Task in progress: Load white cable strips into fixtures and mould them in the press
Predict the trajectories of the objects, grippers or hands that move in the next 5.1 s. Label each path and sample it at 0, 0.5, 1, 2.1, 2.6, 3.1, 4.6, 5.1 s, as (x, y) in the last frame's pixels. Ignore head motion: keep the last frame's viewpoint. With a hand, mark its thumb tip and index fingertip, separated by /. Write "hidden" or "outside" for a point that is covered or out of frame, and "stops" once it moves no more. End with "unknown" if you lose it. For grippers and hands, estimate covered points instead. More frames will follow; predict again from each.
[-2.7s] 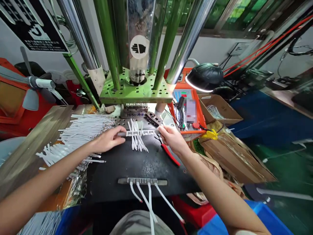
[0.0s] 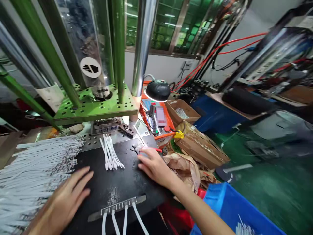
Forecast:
red-handled cutters: (143, 151) (143, 151) (143, 151) (174, 153) (182, 173) hidden outside outside
white cable strip: hidden hidden hidden (145, 145) (149, 145) hidden outside outside
left hand: (87, 186)/(94, 169) outside/(75, 220) outside/(75, 220) (146, 153)/(148, 153) (148, 144)/(154, 141) unknown
right hand: (140, 164)/(137, 158) (165, 193)/(151, 183) (166, 195)/(151, 182) (173, 160)/(169, 149) (173, 181)/(171, 164) outside outside outside

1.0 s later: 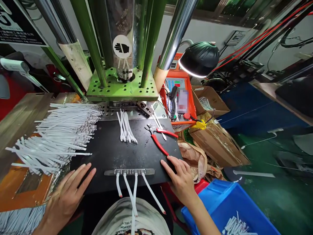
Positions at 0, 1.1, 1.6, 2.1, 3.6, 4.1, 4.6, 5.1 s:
red-handled cutters: (157, 136) (195, 140) (202, 161) hidden (101, 232) (100, 227) (101, 232) outside
white cable strip: hidden (162, 126) (173, 124) outside outside outside (79, 228) outside
left hand: (80, 185)/(95, 171) (162, 134)/(164, 134) (172, 123)/(180, 122) outside/(26, 225) (76, 229)/(83, 221) (70, 222)/(81, 213) (71, 220)/(83, 233) outside/(84, 234)
right hand: (174, 175)/(162, 161) (192, 146)/(189, 136) (189, 166)/(190, 150) outside (111, 230)/(99, 207) (107, 232)/(97, 216) outside/(100, 212) (110, 234)/(100, 208)

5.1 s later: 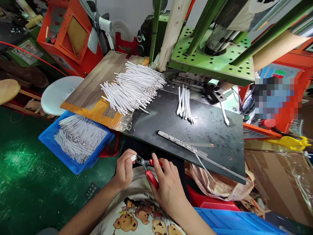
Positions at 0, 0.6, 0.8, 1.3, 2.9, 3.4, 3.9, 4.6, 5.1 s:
red-handled cutters: (149, 170) (149, 168) (147, 168) (147, 170) hidden hidden hidden (221, 130) (221, 130)
white cable strip: (133, 159) (132, 158) (133, 158) (132, 150) hidden (117, 147) (140, 108) (143, 111) (143, 111)
left hand: (133, 159)/(138, 162) (129, 155)/(134, 165) (130, 153)/(132, 166) (135, 150)/(133, 149) unknown
right hand: (152, 175)/(153, 153) (152, 172)/(152, 153) (151, 172)/(148, 154) (143, 175)/(141, 173) unknown

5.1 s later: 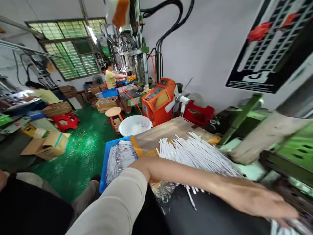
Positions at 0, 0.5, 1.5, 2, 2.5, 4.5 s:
left hand: (285, 220)/(277, 225) outside outside unknown

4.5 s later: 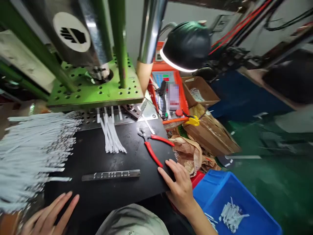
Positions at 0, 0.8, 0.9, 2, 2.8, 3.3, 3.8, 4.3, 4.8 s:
metal fixture bar: (111, 175) (108, 177) (109, 175) hidden (111, 175) (111, 174) (103, 181) (105, 181) (111, 180)
white cable strip: (56, 179) (59, 177) (59, 177) outside (93, 192) (111, 203) (108, 203) stops
white cable strip: hidden hidden hidden hidden (119, 187) (115, 193) (109, 207) (109, 207) (113, 206)
white cable strip: hidden hidden hidden hidden hidden hidden hidden (2, 198) (73, 202)
white cable strip: hidden hidden hidden hidden hidden hidden hidden (124, 170) (130, 205)
right hand: (173, 179)/(160, 168) (126, 163)/(122, 161) (109, 168)/(109, 167) (48, 179)/(51, 176) (119, 177)/(112, 179) (117, 178)/(112, 183) (65, 161)/(65, 159) (118, 170)/(115, 173) (121, 181)/(115, 186)

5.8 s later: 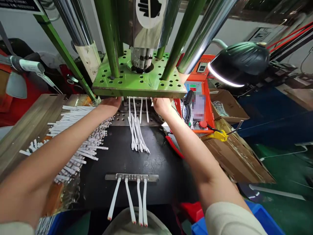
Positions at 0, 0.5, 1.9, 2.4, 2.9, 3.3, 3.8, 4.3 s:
metal fixture bar: (132, 178) (132, 178) hidden (136, 100) (138, 98) hidden hidden hidden
metal fixture bar with four white cables: (137, 99) (137, 101) (138, 180) stops
white cable strip: (130, 201) (130, 201) hidden (134, 107) stops
white cable strip: (139, 202) (139, 202) hidden (141, 108) (142, 111) stops
white cable strip: (114, 198) (114, 198) hidden (129, 109) (128, 114) (128, 110) stops
white cable strip: (145, 202) (145, 202) hidden (146, 108) (145, 111) stops
left hand: (124, 101)/(125, 96) (131, 96)/(131, 91) unknown

